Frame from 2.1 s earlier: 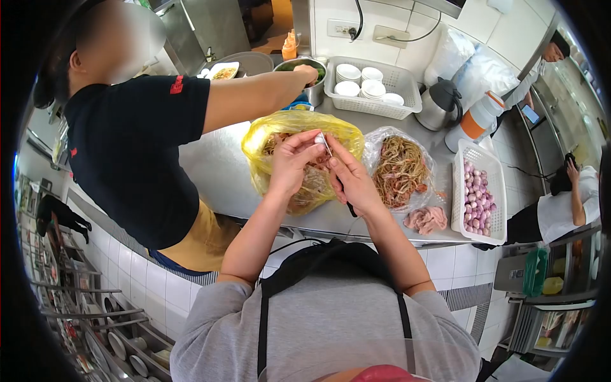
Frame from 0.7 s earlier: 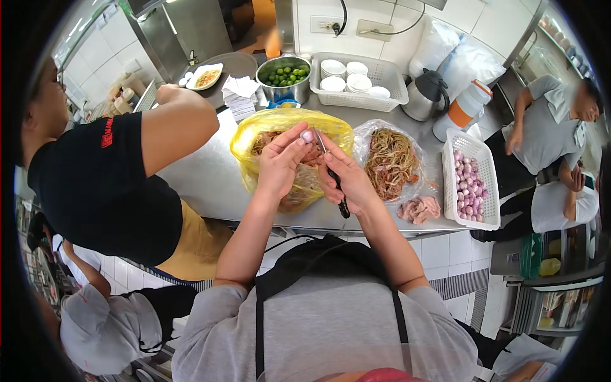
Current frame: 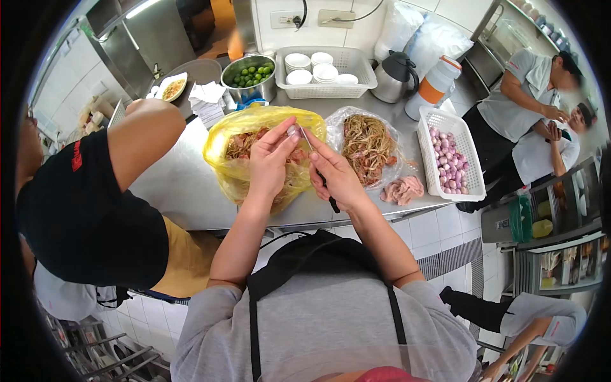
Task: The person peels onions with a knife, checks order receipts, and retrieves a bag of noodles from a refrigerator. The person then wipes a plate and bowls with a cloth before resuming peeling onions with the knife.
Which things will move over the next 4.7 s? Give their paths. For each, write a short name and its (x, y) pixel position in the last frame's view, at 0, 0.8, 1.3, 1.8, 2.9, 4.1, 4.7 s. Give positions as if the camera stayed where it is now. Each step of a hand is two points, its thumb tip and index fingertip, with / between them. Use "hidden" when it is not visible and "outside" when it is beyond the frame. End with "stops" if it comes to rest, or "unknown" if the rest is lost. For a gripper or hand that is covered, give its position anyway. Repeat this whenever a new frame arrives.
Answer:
black-handled paring knife: (320, 171) (318, 163) (309, 170) (298, 167) (303, 169) (299, 172) (291, 173)
small purple shallot: (293, 131) (284, 136) (277, 136) (280, 134) (271, 131) (265, 141) (263, 142)
left hand: (294, 138)/(293, 120) (276, 138)/(283, 123) (266, 137)/(274, 126) (277, 141)/(276, 126) (260, 135)/(268, 123) (258, 144)/(263, 131) (255, 145)/(263, 133)
right hand: (313, 155)/(305, 132) (312, 146)/(307, 125) (302, 151)/(300, 141) (289, 160)/(285, 131) (293, 154)/(291, 131) (290, 159)/(285, 133) (280, 163)/(273, 140)

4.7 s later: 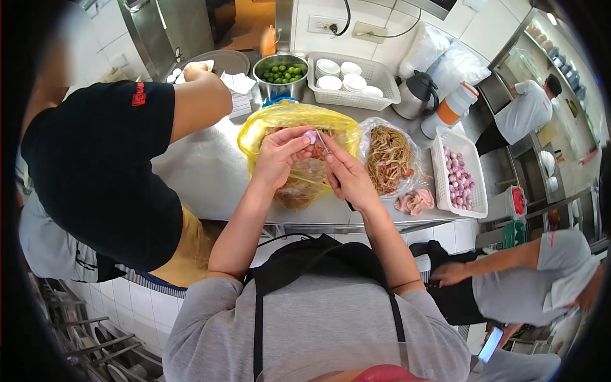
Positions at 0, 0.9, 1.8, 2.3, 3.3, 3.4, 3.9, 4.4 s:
black-handled paring knife: (335, 170) (322, 168) (328, 127) (336, 125) (484, 201) (472, 204) (429, 202) (399, 193)
small purple shallot: (310, 137) (302, 132) (285, 135) (297, 135) hidden hidden hidden hidden
left hand: (303, 138)/(310, 128) (303, 140)/(296, 117) (275, 138)/(281, 125) (287, 137)/(294, 125) (430, 159)/(432, 159) (412, 172)/(413, 172) (398, 174)/(402, 170) (389, 161)/(387, 153)
right hand: (328, 159)/(320, 137) (317, 151)/(310, 128) (318, 138)/(323, 137) (320, 133)/(324, 138) (480, 187)/(479, 183) (471, 187)/(470, 184) (425, 179)/(422, 171) (403, 175)/(392, 165)

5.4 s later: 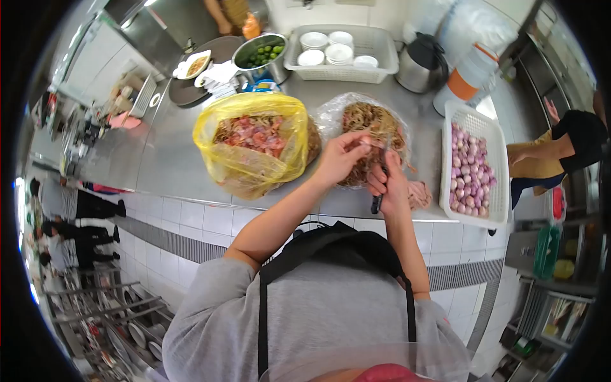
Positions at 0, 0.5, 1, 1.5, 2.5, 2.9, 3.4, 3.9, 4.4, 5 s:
black-handled paring knife: (382, 172) (318, 165) (248, 161) (234, 158) (248, 155) (242, 156) (255, 159) stops
small pale purple shallot: (366, 142) (280, 121) (234, 129) (227, 127) (226, 124) (227, 125) (221, 126) (228, 124) stops
left hand: (368, 146)/(370, 135) (271, 127)/(278, 110) (236, 136)/(232, 123) (216, 131)/(223, 119) (224, 131)/(225, 115) (225, 133)/(226, 116) (216, 130)/(220, 116) (221, 130)/(228, 119) stops
right hand: (391, 152)/(385, 156) (314, 140)/(313, 117) (239, 140)/(236, 132) (231, 135)/(229, 139) (237, 140)/(237, 119) (232, 148)/(230, 124) (241, 142)/(244, 116) (243, 141)/(247, 119) (242, 148)/(242, 123) (241, 143)/(237, 123)

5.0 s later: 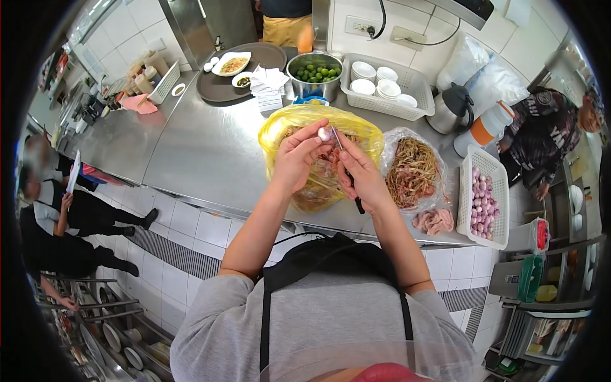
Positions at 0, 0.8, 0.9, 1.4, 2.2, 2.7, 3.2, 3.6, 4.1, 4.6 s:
black-handled paring knife: (347, 172) (342, 167) (342, 167) (342, 171) (332, 166) (345, 166) (357, 153) (358, 125) (411, 148) (501, 209)
small pale purple shallot: (325, 134) (322, 137) (322, 136) (322, 134) (312, 132) (311, 135) (311, 131) (320, 131) hidden hidden
yellow plastic bag of peels: (319, 155) (319, 155) (319, 155) (319, 155) (319, 155) (319, 155) (319, 154) (318, 154) (322, 155) (346, 152)
left hand: (319, 138)/(324, 122) (321, 141)/(324, 127) (322, 141)/(325, 126) (320, 138)/(324, 125) (309, 135)/(311, 124) (306, 135)/(312, 123) (313, 134)/(318, 123) (322, 139)/(320, 126) (311, 134)/(314, 119) (425, 177)/(435, 173)
right hand: (343, 154)/(335, 134) (335, 158)/(331, 134) (336, 156)/(333, 134) (336, 154)/(331, 135) (327, 155)/(327, 133) (338, 146)/(332, 132) (343, 146)/(348, 140) (344, 132)/(351, 136) (391, 144)/(397, 142) (493, 197)/(500, 200)

